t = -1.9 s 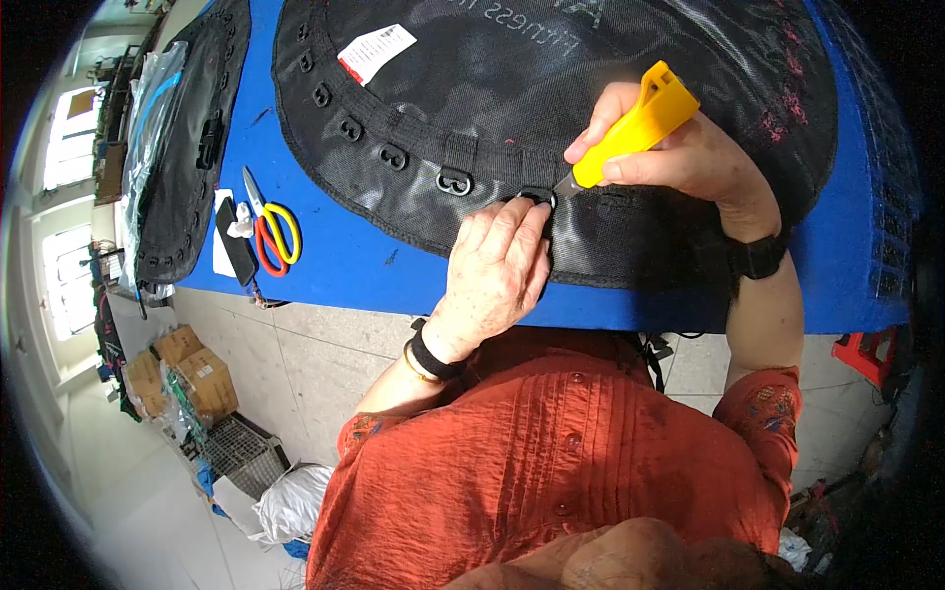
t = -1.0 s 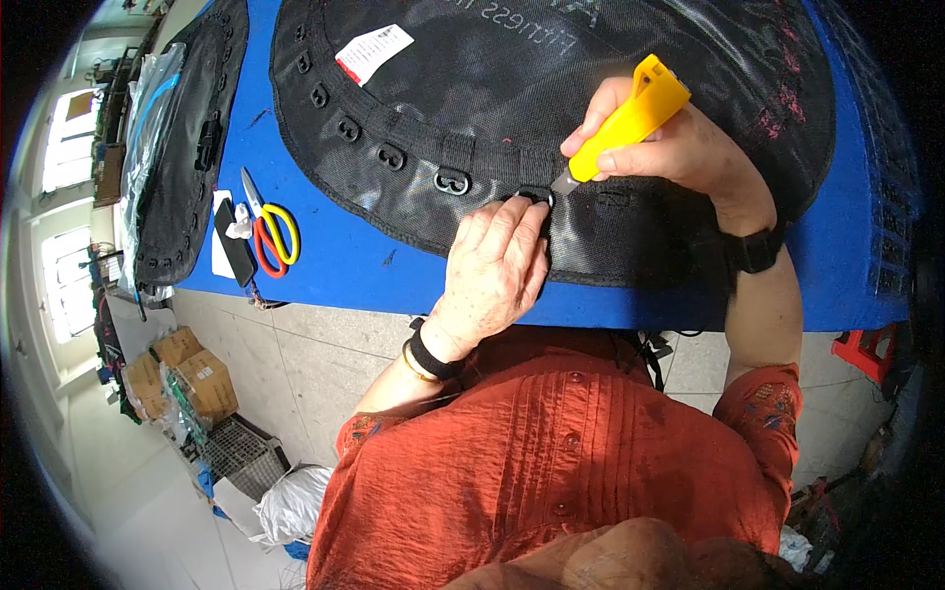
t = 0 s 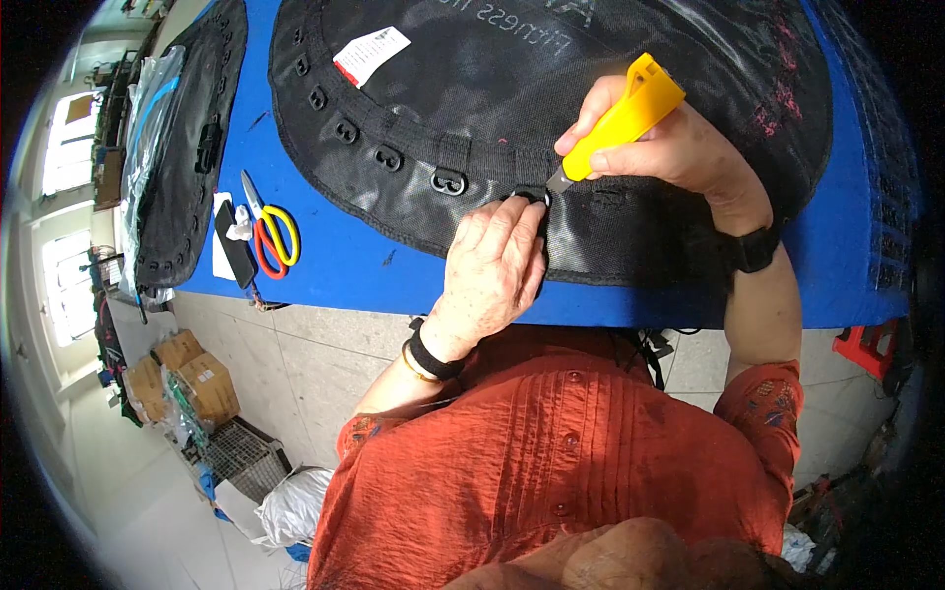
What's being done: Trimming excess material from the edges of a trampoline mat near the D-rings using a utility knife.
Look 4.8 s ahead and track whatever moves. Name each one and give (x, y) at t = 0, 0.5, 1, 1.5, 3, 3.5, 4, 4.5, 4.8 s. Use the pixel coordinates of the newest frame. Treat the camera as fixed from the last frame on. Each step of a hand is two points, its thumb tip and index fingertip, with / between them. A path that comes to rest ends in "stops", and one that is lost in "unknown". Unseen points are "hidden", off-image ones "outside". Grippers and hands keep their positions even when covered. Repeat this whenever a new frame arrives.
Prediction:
yellow utility knife: (623, 119) (621, 122) (627, 111) (631, 121) (625, 127) (622, 128) (617, 128) (605, 133) (605, 132)
right hand: (595, 171)/(582, 143) (589, 176)/(578, 143) (594, 159)/(580, 128) (600, 172)/(585, 142) (594, 179)/(582, 147) (589, 179)/(579, 148) (586, 181)/(575, 150) (579, 184)/(566, 160) (578, 182)/(566, 160)

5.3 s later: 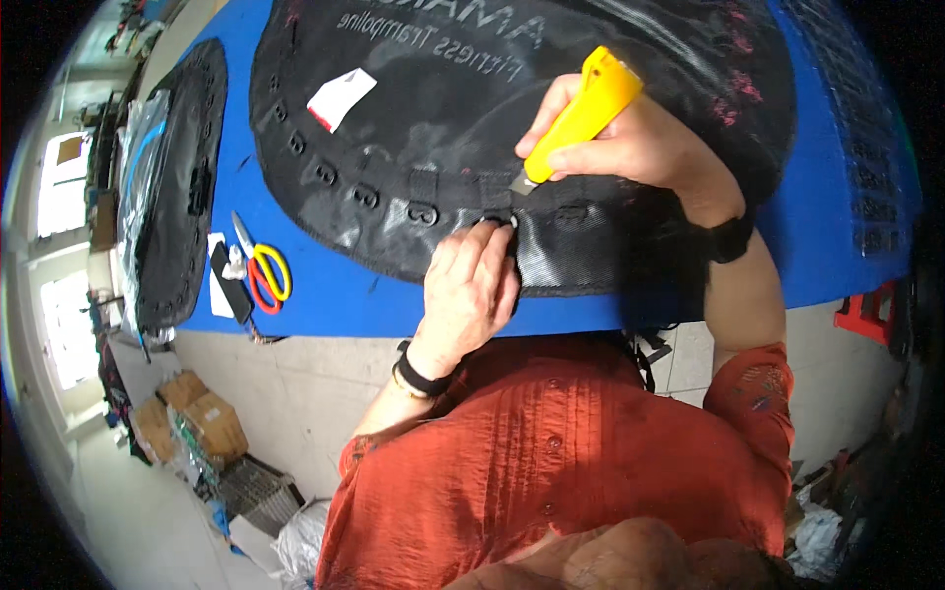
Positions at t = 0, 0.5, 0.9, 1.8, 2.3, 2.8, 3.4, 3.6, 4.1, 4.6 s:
yellow utility knife: (582, 117) (567, 136) (581, 145) (568, 156) (560, 162) (561, 163) (572, 161) (577, 156) (572, 154) (562, 162)
right hand: (550, 166)/(536, 140) (540, 196)/(532, 166) (526, 196)/(522, 170) unknown

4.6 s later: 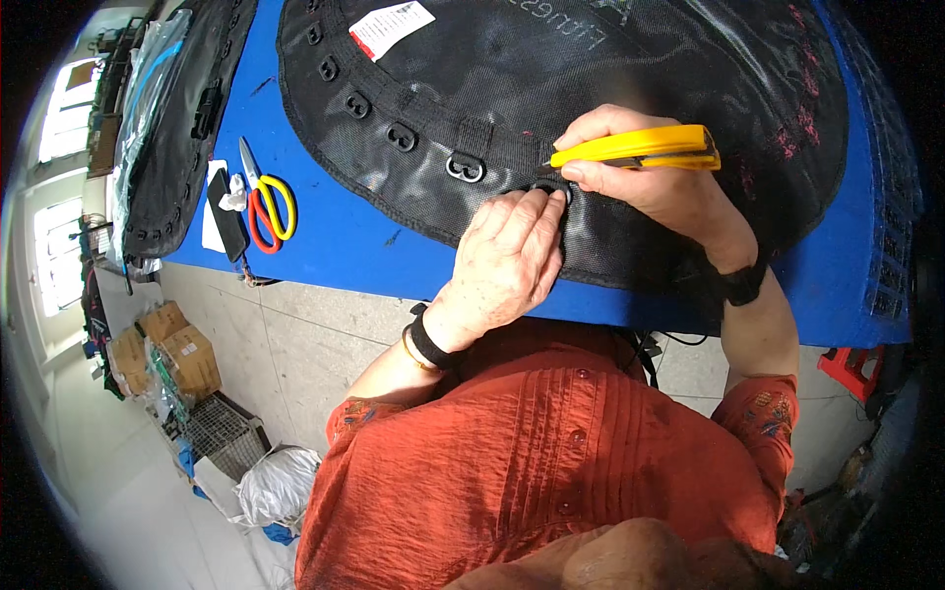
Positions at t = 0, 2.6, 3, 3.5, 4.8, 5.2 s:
yellow utility knife: (638, 149) (657, 144) (641, 151) (636, 152) (647, 159) (654, 157)
right hand: (571, 173)/(565, 152) (590, 177)/(593, 157) (573, 178)/(572, 155) (569, 177)/(567, 155) (583, 177)/(591, 160) (592, 178)/(599, 160)

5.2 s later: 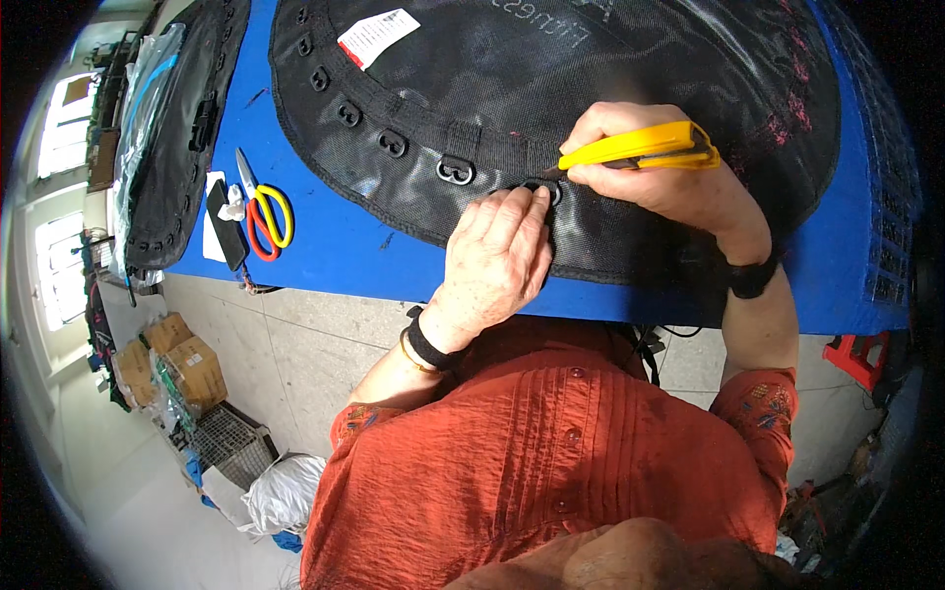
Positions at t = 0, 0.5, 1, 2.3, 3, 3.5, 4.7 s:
yellow utility knife: (641, 149) (646, 142) (636, 139) (623, 146) (618, 149) (618, 154) (626, 156)
right hand: (579, 174)/(586, 155) (586, 176)/(592, 157) (570, 171)/(565, 148) (555, 178)/(555, 157) (552, 182)/(551, 159) (555, 183)/(554, 159) (561, 177)/(568, 162)

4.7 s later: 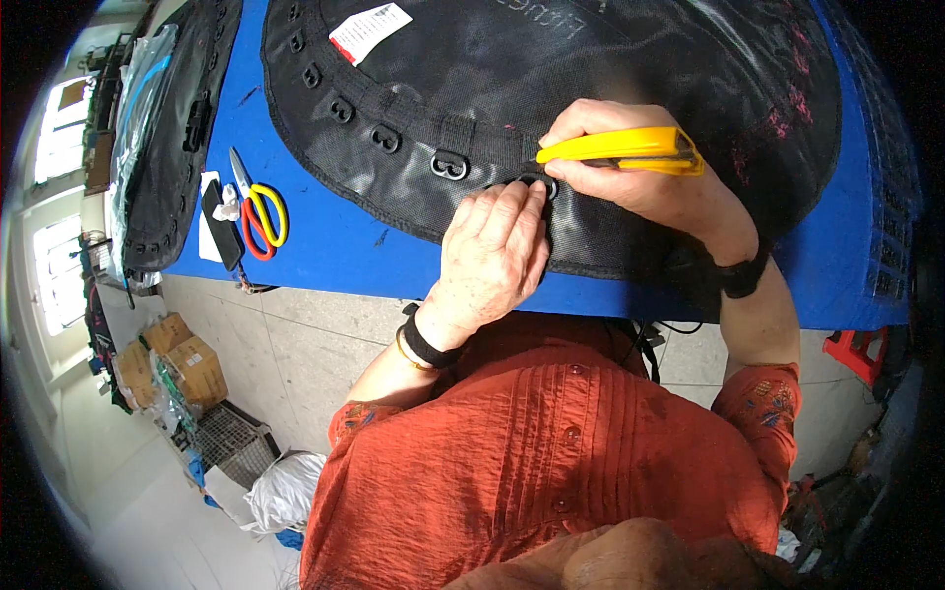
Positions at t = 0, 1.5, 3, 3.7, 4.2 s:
yellow utility knife: (623, 149) (640, 85) (654, 65) (644, 88) (638, 114)
left hand: (533, 230)/(545, 183) (509, 218)/(512, 169) (542, 211)/(549, 161) (553, 228)/(557, 171) (551, 238)/(543, 178)
right hand: (557, 171)/(564, 155) (581, 102)/(582, 104) (594, 72)/(594, 80) (585, 101)/(573, 91) (575, 128)/(562, 120)

